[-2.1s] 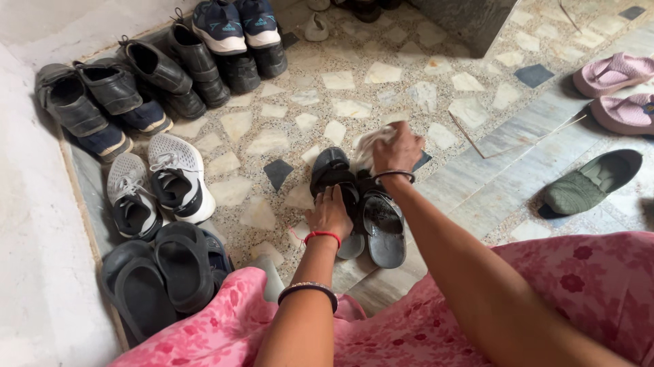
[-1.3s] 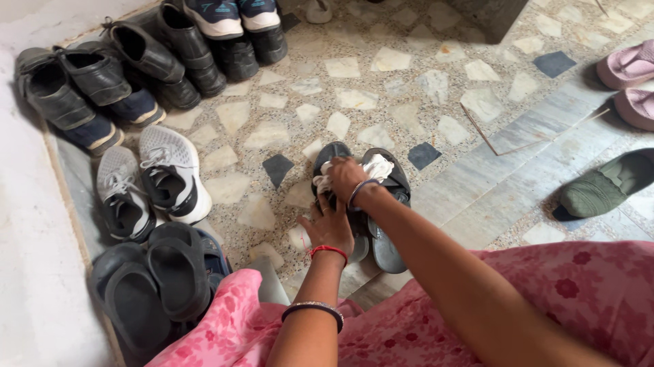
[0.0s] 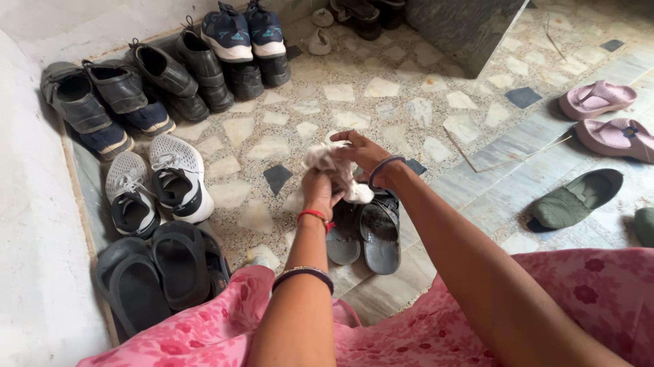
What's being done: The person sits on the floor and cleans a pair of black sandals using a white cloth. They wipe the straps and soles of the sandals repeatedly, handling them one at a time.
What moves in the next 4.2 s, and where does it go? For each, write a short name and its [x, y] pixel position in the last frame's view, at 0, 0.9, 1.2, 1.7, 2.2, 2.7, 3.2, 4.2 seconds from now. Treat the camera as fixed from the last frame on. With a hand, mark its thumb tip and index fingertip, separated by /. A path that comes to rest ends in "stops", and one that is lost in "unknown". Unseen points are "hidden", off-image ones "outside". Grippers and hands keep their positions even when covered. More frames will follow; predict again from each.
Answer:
white cloth: [335, 166] [367, 183] [349, 149] [299, 187] [406, 167] [356, 179] [368, 184] [403, 166]
left hand: [332, 171]/[331, 165] [343, 221]/[334, 194] [339, 225]/[333, 195] [316, 225]/[291, 197] [337, 213]/[328, 187] [343, 232]/[340, 191] [349, 235]/[342, 189] [343, 208]/[342, 192]
right hand: [337, 153]/[334, 144] [370, 185]/[371, 173] [355, 144]/[353, 128] [313, 179]/[307, 174] [406, 168]/[406, 168] [365, 174]/[361, 168] [378, 184]/[376, 176] [405, 173]/[408, 165]

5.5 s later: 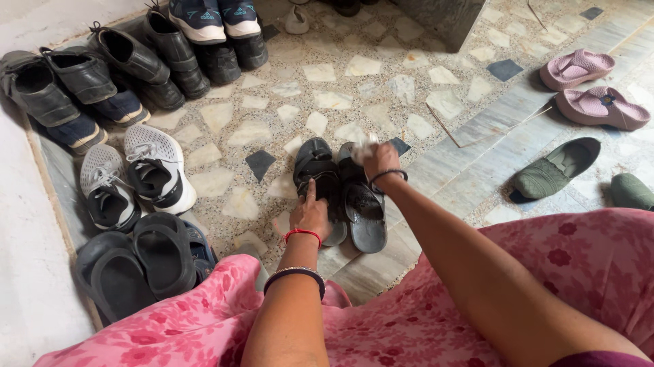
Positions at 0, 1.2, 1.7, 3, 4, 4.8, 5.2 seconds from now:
white cloth: [363, 150] [374, 146] [361, 139] [333, 136] [338, 160] [359, 161] [338, 165]
left hand: [325, 223]/[326, 207] [325, 222]/[325, 209] [322, 226]/[324, 210] [318, 225]/[319, 211] [330, 166]/[330, 156] [339, 171]/[331, 153] [328, 166]/[328, 160]
right hand: [362, 155]/[367, 151] [363, 153]/[370, 153] [365, 141]/[369, 134] [359, 129]/[360, 122] [331, 152]/[326, 147] [371, 158]/[367, 155] [340, 161]/[332, 144]

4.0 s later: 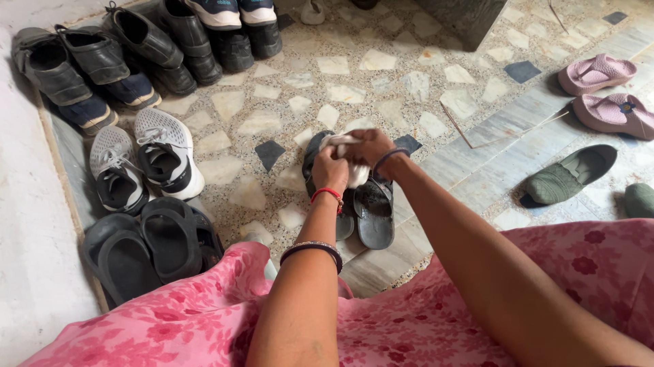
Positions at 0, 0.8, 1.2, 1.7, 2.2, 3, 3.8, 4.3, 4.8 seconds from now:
white cloth: [348, 155] [369, 158] [349, 160] [373, 184] [354, 135] [404, 146] [318, 126] [316, 119] [297, 137]
black strapped sandal: [373, 199] [373, 199] [373, 199] [373, 199] [373, 199] [384, 185] [372, 192] stops
left hand: [340, 161]/[341, 151] [349, 166]/[342, 147] [338, 161]/[338, 155] [355, 190]/[354, 181] [356, 200]/[361, 172] [343, 190]/[342, 169] [334, 208]/[321, 170] [326, 210]/[319, 174] [310, 189]/[292, 164]
right hand: [342, 147]/[338, 142] [382, 155]/[378, 152] [351, 156]/[344, 139] [386, 182]/[380, 171] [370, 146]/[365, 141] [404, 148]/[410, 150] [332, 143]/[322, 136] [328, 131]/[319, 125] [312, 134]/[305, 130]

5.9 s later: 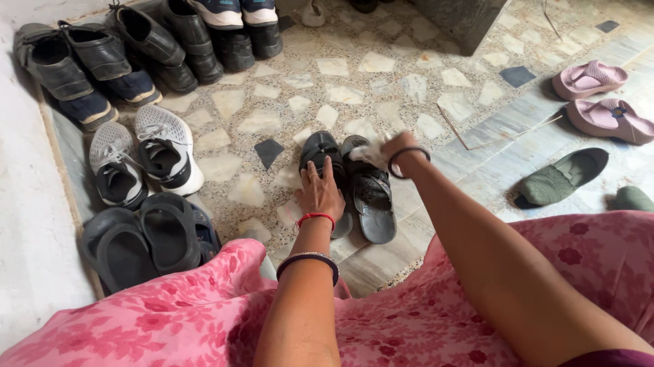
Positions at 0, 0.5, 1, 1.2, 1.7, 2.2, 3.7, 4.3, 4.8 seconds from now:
white cloth: [368, 155] [389, 151] [342, 127] [396, 167] [382, 149] [344, 141] [344, 127] [342, 143] [339, 141]
left hand: [334, 193]/[325, 155] [334, 197]/[328, 160] [334, 195]/[321, 155] [339, 191]/[326, 154] [345, 190]/[338, 150] [337, 138]/[339, 140] [350, 205]/[364, 172] [348, 214]/[357, 185] [334, 172]/[335, 164]
right hand: [380, 136]/[378, 136] [382, 156]/[384, 148] [359, 138]/[362, 130] [413, 181]/[416, 175] [364, 162]/[364, 159] [343, 131]/[345, 120] [346, 133]/[353, 114] [344, 144]/[345, 126] [343, 152]/[348, 130]

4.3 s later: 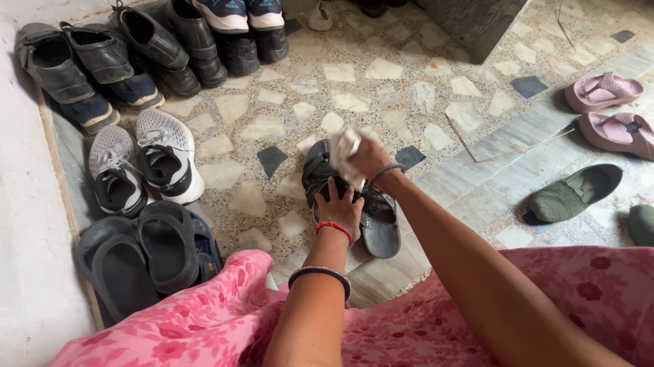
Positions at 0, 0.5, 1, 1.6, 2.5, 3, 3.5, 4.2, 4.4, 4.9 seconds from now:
white cloth: [345, 155] [343, 153] [357, 183] [328, 174] [314, 184] [308, 187] [307, 189] [379, 172] [396, 172] [393, 198]
black strapped sandal: [325, 187] [325, 187] [330, 196] [332, 199] [326, 197] [308, 201] [294, 208] [309, 195] stops
left hand: [350, 228]/[360, 198] [337, 185]/[338, 177] [310, 198]/[303, 185] [312, 200]/[307, 190] [289, 201]/[295, 208] [271, 198]/[282, 207] [265, 195]/[276, 205] [362, 192]/[357, 191] [362, 212]/[366, 196] [354, 212]/[359, 193]
right hand: [348, 155]/[350, 137] [346, 165]/[352, 143] [355, 177]/[354, 171] [335, 164]/[326, 151] [304, 212]/[295, 202] [293, 226]/[287, 213] [304, 211]/[297, 201] [385, 174]/[375, 167] [395, 183]/[390, 176] [391, 191]/[402, 189]

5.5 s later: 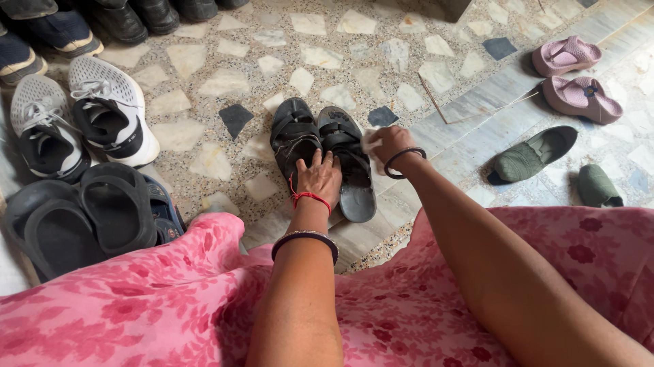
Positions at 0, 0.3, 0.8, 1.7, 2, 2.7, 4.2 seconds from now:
white cloth: [373, 145] [377, 152] [377, 143] [346, 183] [327, 141] [331, 161] [331, 171]
black strapped sandal: [347, 163] [347, 163] [343, 165] [304, 173] [303, 174] [297, 179] [300, 183]
left hand: [329, 180]/[335, 157] [330, 178]/[330, 153] [322, 177]/[321, 153] [297, 172]/[290, 167] [303, 172]/[294, 163] [304, 184]/[304, 154] [306, 183]/[308, 169]
right hand: [371, 148]/[375, 145] [377, 152]/[382, 153] [380, 148]/[380, 144] [349, 161]/[356, 159] [342, 152]/[331, 138] [335, 162]/[332, 153] [342, 171]/[343, 161]

